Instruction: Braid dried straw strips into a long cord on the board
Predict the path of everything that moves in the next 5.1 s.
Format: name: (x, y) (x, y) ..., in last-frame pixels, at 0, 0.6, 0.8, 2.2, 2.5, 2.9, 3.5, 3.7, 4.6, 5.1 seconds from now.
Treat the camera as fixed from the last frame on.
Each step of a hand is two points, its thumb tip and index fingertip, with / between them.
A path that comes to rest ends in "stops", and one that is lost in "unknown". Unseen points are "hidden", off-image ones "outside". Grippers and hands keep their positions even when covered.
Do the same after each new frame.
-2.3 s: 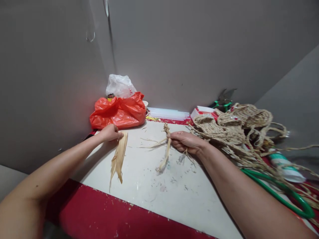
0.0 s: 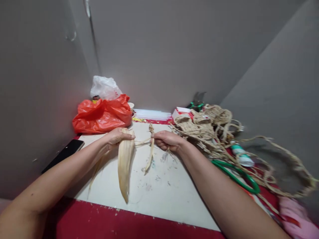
wide dried husk: (125, 163) (148, 163) (149, 164) (59, 141) (91, 161) (107, 143) stops
thin straw strip: hidden hidden hidden (152, 167) (152, 167) (146, 161) hidden hidden (127, 153) hidden
left hand: (136, 138)/(130, 136) (154, 141)/(148, 140) (154, 144)/(149, 140) (99, 99)/(97, 100) (126, 129)/(121, 129) (155, 141)/(149, 141) (151, 136)/(150, 138) (152, 136)/(151, 137) (152, 138)/(152, 142) (150, 137)/(150, 141)

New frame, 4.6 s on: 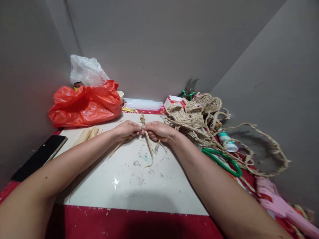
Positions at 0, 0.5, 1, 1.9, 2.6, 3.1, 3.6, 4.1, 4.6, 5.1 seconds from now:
braided straw cord: (143, 125) (144, 125) (143, 124) (148, 142) (144, 124) stops
left hand: (144, 130)/(144, 134) (142, 128)/(141, 133) (139, 130)/(140, 132) (148, 138)/(146, 115) (145, 128)/(146, 129) (146, 128)/(146, 133) (147, 131)/(145, 136) (148, 132)/(144, 136) (147, 133)/(141, 134) (147, 133)/(141, 134)
right hand: (141, 128)/(144, 132) (140, 128)/(143, 132) (139, 130)/(141, 131) (139, 127)/(143, 127) (143, 128)/(145, 126) (146, 130)/(145, 121) (149, 133)/(143, 123) (151, 133)/(153, 135) (142, 136)/(148, 142) (140, 143)/(140, 146)

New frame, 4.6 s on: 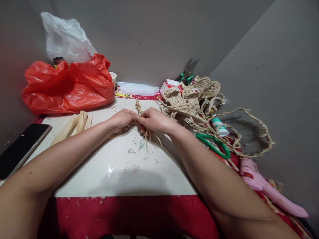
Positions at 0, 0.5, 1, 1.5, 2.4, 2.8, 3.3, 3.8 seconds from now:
right hand: (136, 124)/(142, 129) (133, 131)/(134, 134) (137, 108)/(140, 120) (160, 87)/(160, 81) (137, 118)/(142, 124) (136, 117)/(142, 121) (135, 119)/(139, 120) (135, 121)/(143, 120)

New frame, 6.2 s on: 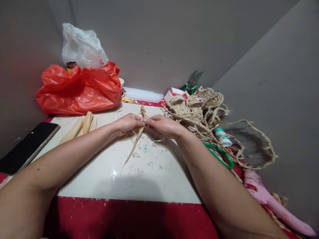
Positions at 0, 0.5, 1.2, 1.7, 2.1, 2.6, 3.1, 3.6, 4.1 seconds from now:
wide dried husk: (73, 131) (73, 131) (73, 131) (73, 131) (73, 131) (47, 159) (53, 150) (61, 140) (61, 140)
narrow split pale husk: hidden hidden hidden hidden hidden (73, 148) (73, 148) (73, 148) (98, 143)
left hand: (147, 126)/(145, 129) (140, 123)/(138, 127) (155, 173)/(146, 177) (104, 122)/(95, 125) (90, 129)/(86, 131) (71, 126)/(74, 119) (100, 133)/(95, 135) (102, 124)/(101, 123) (107, 123)/(106, 122)
right hand: (141, 121)/(148, 130) (141, 121)/(147, 126) (139, 124)/(145, 124) (137, 125)/(142, 126) (137, 126)/(143, 126) (136, 126)/(140, 128) (137, 125)/(140, 127) stops

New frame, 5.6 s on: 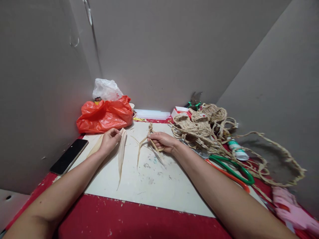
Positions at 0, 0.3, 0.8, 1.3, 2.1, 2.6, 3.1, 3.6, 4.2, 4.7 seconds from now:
narrow split pale husk: (122, 151) (125, 151) (128, 155) (132, 153) (130, 157) (134, 158) (150, 161) (148, 158) (151, 132) (85, 136)
left hand: (122, 133)/(119, 135) (122, 133)/(122, 132) (124, 141)/(125, 134) (128, 138)/(125, 139) (128, 141)/(125, 139) (130, 139)/(128, 138) (146, 140)/(144, 138) (150, 137)/(148, 136) (145, 116)/(141, 113) (99, 112)/(101, 106)
right hand: (147, 137)/(151, 140) (146, 137)/(149, 140) (146, 137)/(149, 140) (146, 137)/(149, 141) (147, 138)/(150, 141) (148, 138)/(149, 141) (147, 136)/(152, 138) (148, 136)/(157, 136) (148, 139)/(156, 139) (147, 140)/(156, 140)

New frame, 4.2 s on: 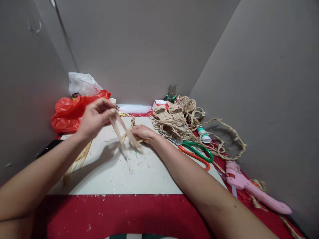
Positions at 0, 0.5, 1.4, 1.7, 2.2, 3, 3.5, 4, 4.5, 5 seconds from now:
narrow split pale husk: (123, 127) (56, 138) hidden hidden hidden hidden hidden hidden hidden hidden
long thin straw strip: hidden (131, 167) (143, 161) (144, 160) (178, 172) (137, 156) (140, 155) (140, 155) (144, 156) (141, 155)
left hand: (116, 111)/(113, 109) (71, 111)/(72, 104) (135, 131)/(131, 135) (133, 132)/(131, 134) (132, 132)/(129, 133) (133, 131)/(130, 133) (133, 132)/(130, 133) (132, 131)/(129, 133) (133, 130)/(129, 132) (134, 131)/(130, 135)
right hand: (128, 135)/(135, 134) (127, 136)/(135, 135) (131, 136)/(140, 135) (131, 136)/(139, 135) (160, 145)/(164, 147) (131, 132)/(134, 130) (133, 131)/(131, 130) (133, 131)/(132, 126) (133, 129)/(136, 130) (134, 135)/(138, 138)

